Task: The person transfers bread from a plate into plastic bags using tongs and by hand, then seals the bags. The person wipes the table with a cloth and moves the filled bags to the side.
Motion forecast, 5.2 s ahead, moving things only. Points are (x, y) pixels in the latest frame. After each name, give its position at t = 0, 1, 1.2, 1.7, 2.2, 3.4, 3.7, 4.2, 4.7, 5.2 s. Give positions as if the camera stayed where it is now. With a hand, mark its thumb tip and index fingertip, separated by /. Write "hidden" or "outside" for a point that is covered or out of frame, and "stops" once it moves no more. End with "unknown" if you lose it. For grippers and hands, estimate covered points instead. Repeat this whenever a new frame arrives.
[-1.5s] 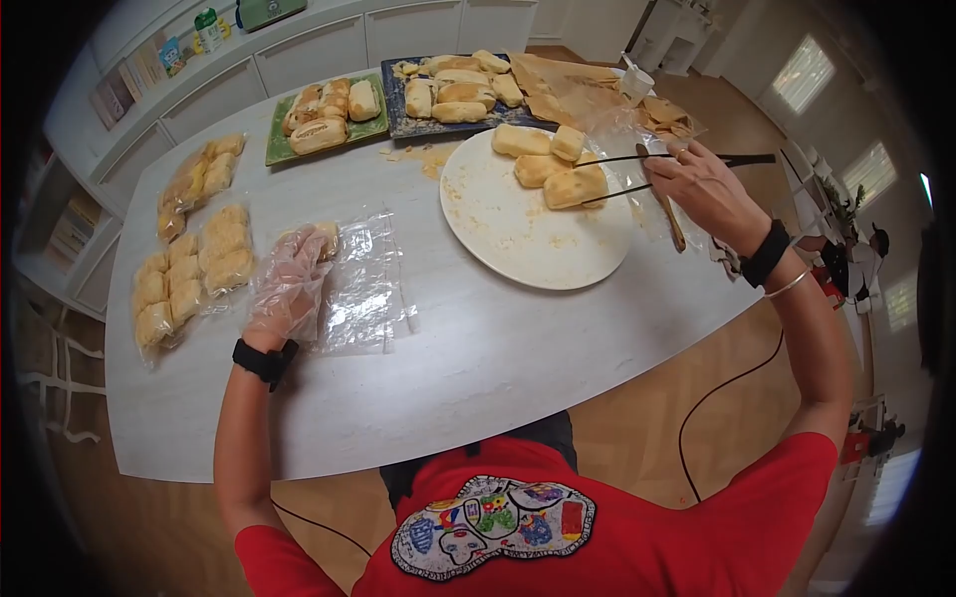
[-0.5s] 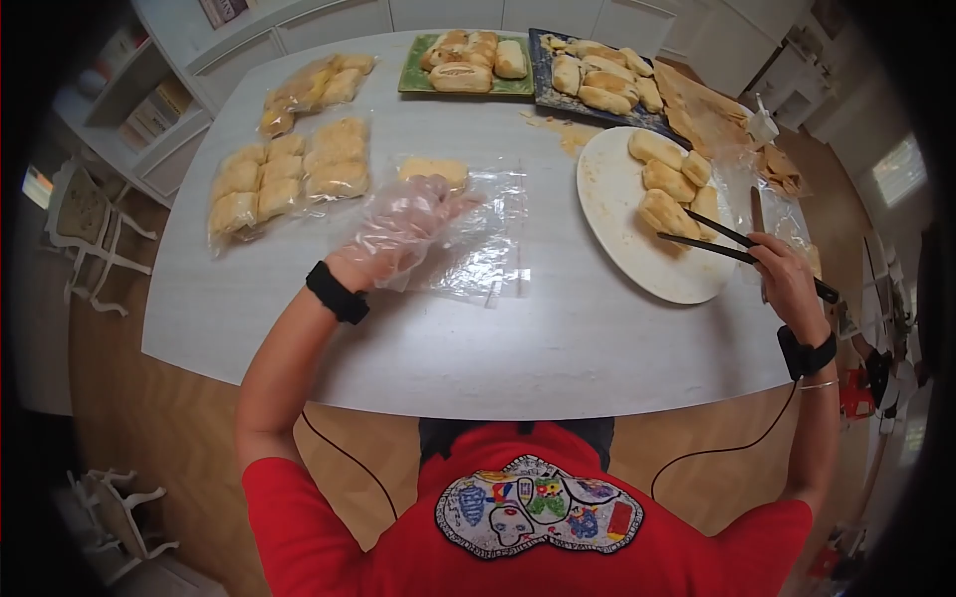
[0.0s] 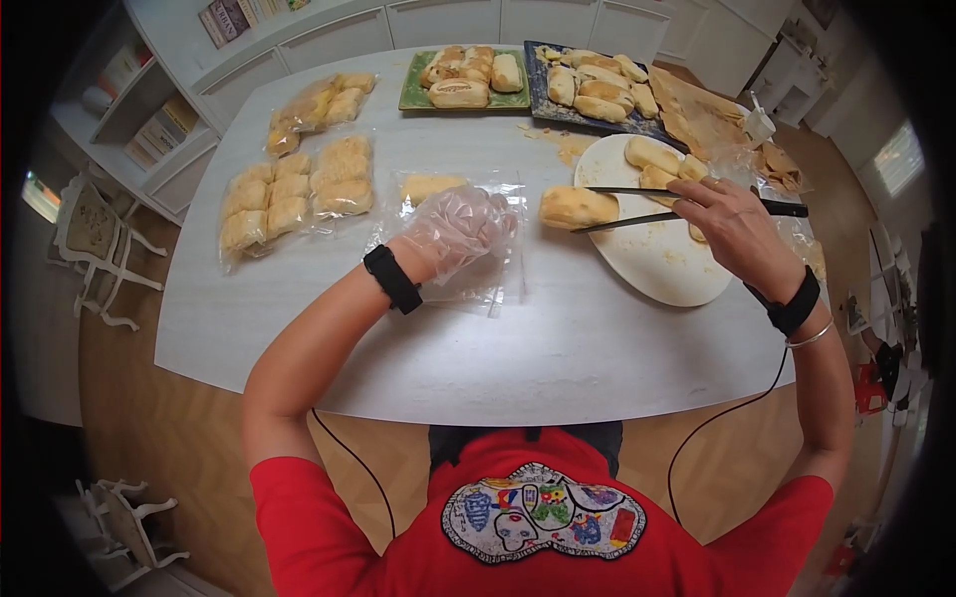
black tongs: (687, 206) (546, 207) (558, 203) (791, 171) (797, 231) (779, 239) (759, 226) (745, 263) (741, 244) (660, 208)
golden bread roll: (578, 207) (443, 225) stops
pale oblong bread roll: (699, 228) (699, 228) (699, 228) (699, 228) (699, 228) (683, 230) (678, 226) (666, 229) (654, 203) (548, 233)
left hand: (500, 231)/(498, 221) (434, 211)/(423, 190) (435, 222)/(421, 189) (438, 221)/(440, 194) (443, 217)/(440, 194) (439, 214)/(441, 195) (438, 216)/(439, 196) (421, 202)/(437, 177) (487, 229)/(496, 229) (425, 194)/(439, 180)
right hand: (703, 216)/(695, 213) (555, 217)/(535, 213) (576, 210)/(566, 211) (803, 185)/(790, 170) (802, 241)/(799, 237) (780, 252)/(778, 248) (761, 232)/(755, 232) (751, 271)/(750, 264) (757, 259)/(754, 249) (658, 225)/(664, 230)

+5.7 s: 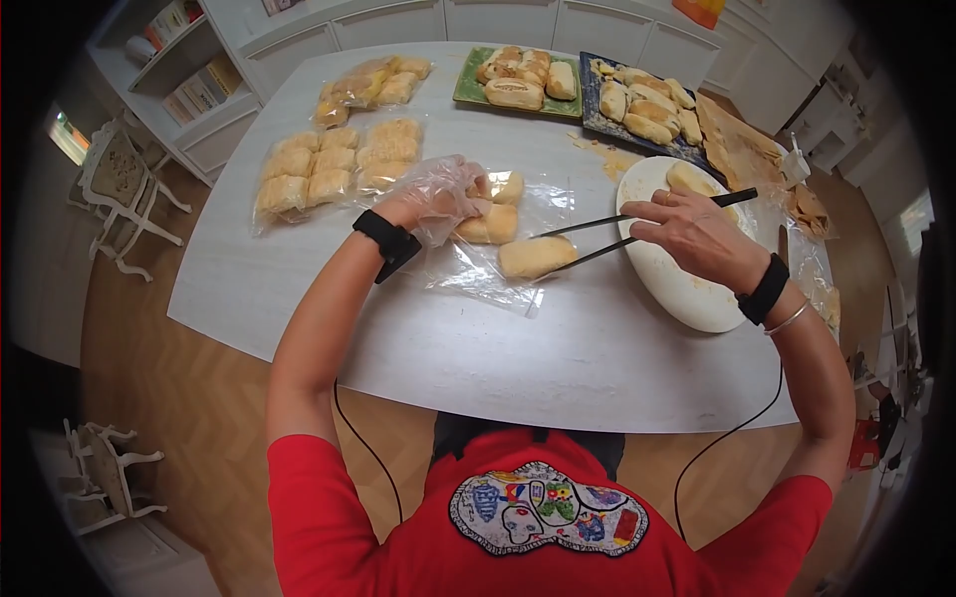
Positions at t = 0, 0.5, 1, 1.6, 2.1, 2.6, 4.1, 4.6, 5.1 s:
black tongs: (645, 224) (638, 241) (695, 257) (654, 258) (646, 255) (789, 266) (756, 269) stops
clear plastic bag: (493, 234) (496, 242) (500, 240) (501, 237) (500, 236) (512, 234) stops
pale oblong bread roll: (536, 257) (533, 267) (534, 268) (510, 264) (469, 261) (469, 261) hidden hidden hidden
left hand: (477, 208)/(477, 189) (481, 212)/(478, 195) (442, 218)/(445, 196) (459, 224)/(451, 210) (463, 229)/(471, 196) (516, 240)/(536, 202) (503, 228)/(528, 205) (503, 230)/(524, 204) (520, 270)/(533, 240)
right hand: (656, 234)/(649, 237) (662, 255)/(659, 249) (709, 265)/(708, 260) (668, 269)/(668, 264) (664, 270)/(661, 264) (796, 295)/(799, 284) (778, 284)/(775, 276) (792, 293)/(793, 279) (815, 285)/(816, 269)

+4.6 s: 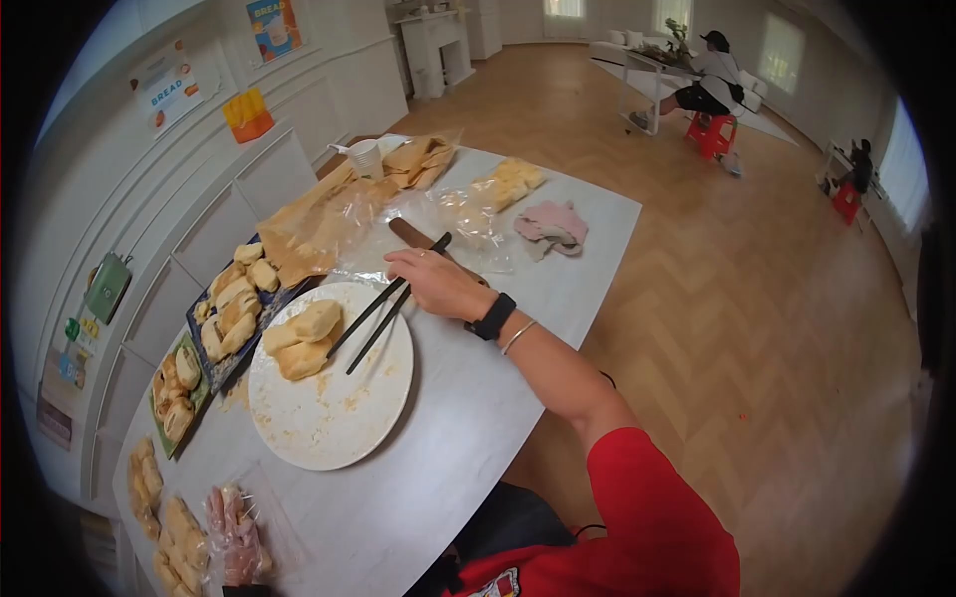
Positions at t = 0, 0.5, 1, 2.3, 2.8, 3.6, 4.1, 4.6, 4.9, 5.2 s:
clear plastic bag: (251, 525) (251, 525) (244, 551) (241, 544) (236, 538) (241, 569) (245, 565) (239, 565) (238, 559) (239, 549)
pale bread roll: (227, 497) (227, 497) (215, 514) (221, 506) (219, 502) (234, 534) (238, 528) (244, 531) (247, 526) (255, 517)
golden bread roll: hidden hidden (229, 536) (234, 529) (229, 527) (239, 555) (242, 551) (246, 554) (247, 551) (249, 541)
left hand: (247, 524)/(236, 499) (276, 536)/(262, 511) (274, 584)/(233, 554) outside/(247, 581) (250, 576)/(243, 569) outside outside outside outside outside
right hand: (415, 282)/(397, 277) (382, 277)/(358, 275) (271, 404)/(264, 403) (224, 469)/(229, 465) (221, 461)/(227, 458) (261, 492)/(248, 492) (275, 530)/(256, 546) (268, 524)/(261, 534) (246, 517)/(263, 524) (256, 513)/(270, 517)

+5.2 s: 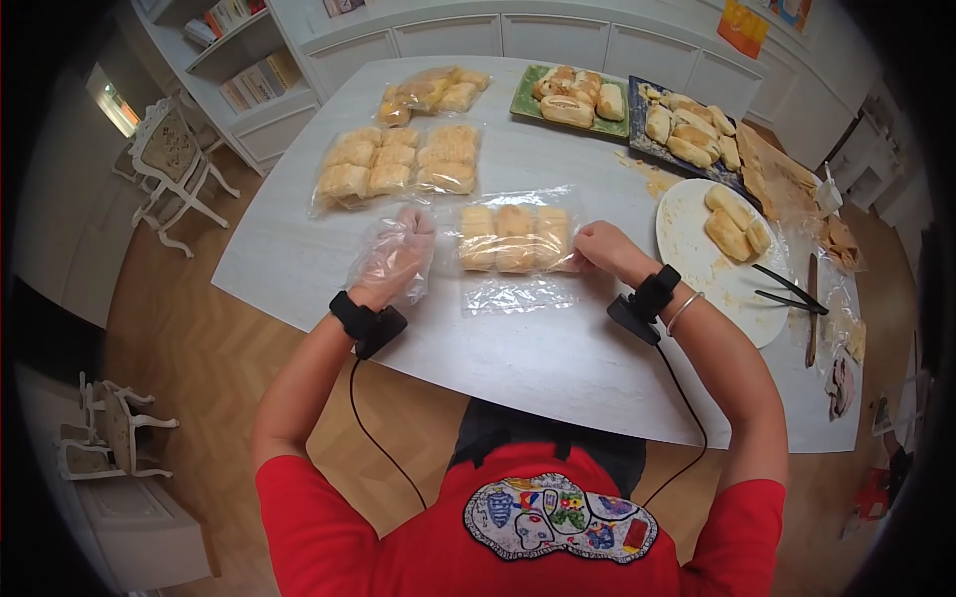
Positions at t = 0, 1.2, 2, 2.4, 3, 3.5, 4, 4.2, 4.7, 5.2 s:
clear plastic bag: (514, 234) (487, 140) (407, 141) (416, 145) stops
clear plastic bag: (517, 281) (517, 281) (517, 281) (556, 249) (583, 233) (585, 236) (568, 233) (551, 152) (572, 211) (576, 224)
pale bread roll: (553, 237) (517, 117) (419, 125) hidden hidden hidden hidden hidden hidden hidden
golden bread roll: (515, 239) (483, 138) (418, 154) hidden hidden hidden hidden hidden hidden hidden
left hand: (438, 249)/(433, 251) (497, 164)/(479, 152) (401, 146)/(389, 135) (543, 218)/(541, 190) (598, 225)/(581, 210) (598, 224)/(579, 212) (569, 213)/(559, 211) (543, 148)/(535, 151) (564, 197)/(553, 190) (569, 213)/(559, 209)
right hand: (577, 242)/(575, 258) (614, 197)/(609, 208) (680, 245)/(671, 266) (778, 240)/(759, 266) (806, 261)/(801, 244) (803, 255)/(789, 250) (807, 254)/(789, 257) (842, 255)/(825, 254) (860, 331)/(856, 329) (797, 307)/(794, 280)

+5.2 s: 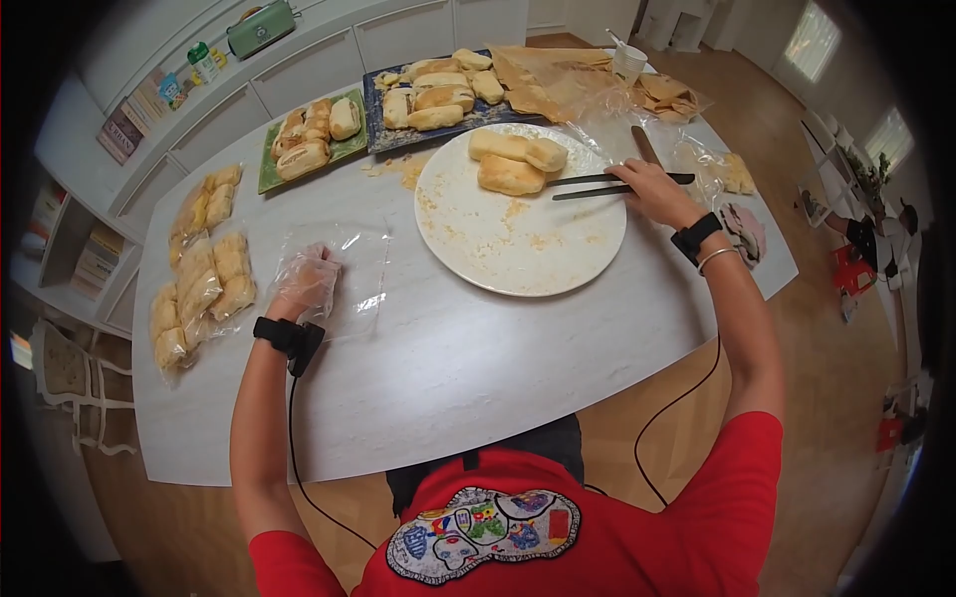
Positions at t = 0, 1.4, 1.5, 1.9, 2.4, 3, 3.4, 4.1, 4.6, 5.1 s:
black tongs: (620, 184) (689, 186) (671, 189) (643, 216) (666, 120) (628, 124) (636, 171) (570, 172) (472, 178) (378, 171)
clear plastic bag: (336, 276) (337, 275) (337, 274) (335, 274) (333, 276) (334, 271) (331, 282) (325, 286) (317, 292) (300, 283)
short pale bread roll: (547, 154) (547, 154) (547, 154) (547, 154) (547, 154) (542, 159) (546, 176) (468, 187) (386, 233) (370, 259)
left hand: (332, 265)/(324, 267) (338, 261)/(329, 262) (339, 261)/(330, 260) (340, 261)/(331, 260) (339, 260)/(330, 260) (340, 261)/(331, 263) (350, 278)/(332, 272) (346, 285)/(337, 282) (339, 285)/(330, 288) (337, 268)/(332, 268)
right hand: (632, 196)/(612, 171) (682, 187)/(678, 183) (666, 201)/(673, 199) (645, 226)/(652, 219) (662, 135)/(654, 133) (616, 144)/(613, 140) (642, 178)/(637, 175) (581, 181)/(583, 175) (475, 188)/(477, 191) (373, 237)/(384, 240)

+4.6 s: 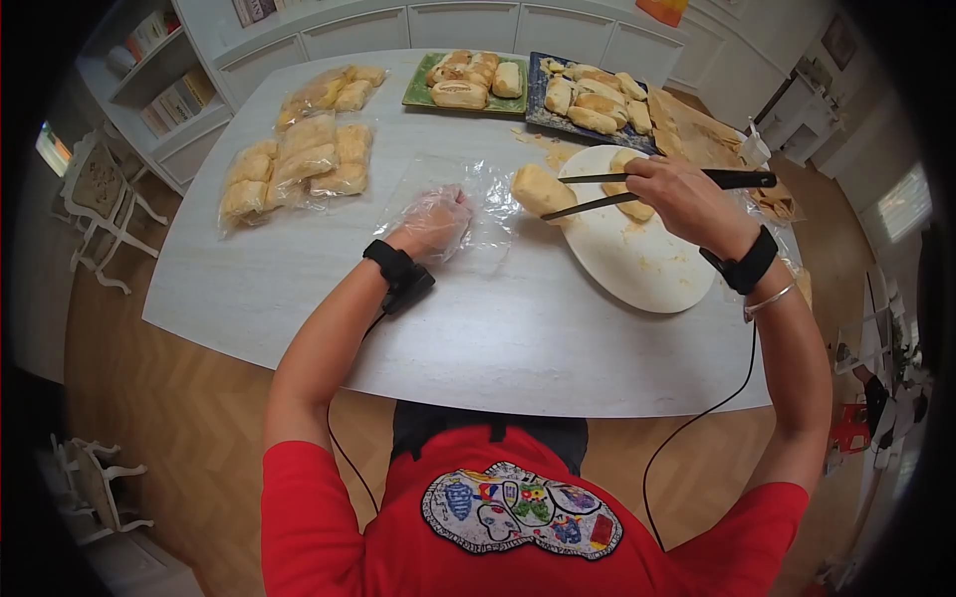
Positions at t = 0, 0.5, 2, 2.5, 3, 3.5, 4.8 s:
black tongs: (657, 185) (587, 139) (565, 195) (692, 201) (726, 227) (702, 218) (578, 186)
short pale bread roll: (542, 193) (512, 207) (421, 169) stops
golden bread roll: (629, 200) (629, 200) (629, 200) (629, 200) (625, 194) (624, 193) (485, 210)
left hand: (471, 215)/(458, 215) (483, 199)/(474, 198) (466, 218)/(473, 207) (455, 213)/(457, 204) (465, 214)/(458, 208) (458, 211)/(457, 205) (462, 176)/(452, 178)
right hand: (647, 194)/(647, 197) (546, 189)/(552, 196) (552, 200)/(541, 196) (673, 208)/(672, 202) (709, 229)/(709, 229) (688, 222)/(691, 219) (557, 198)/(557, 201)

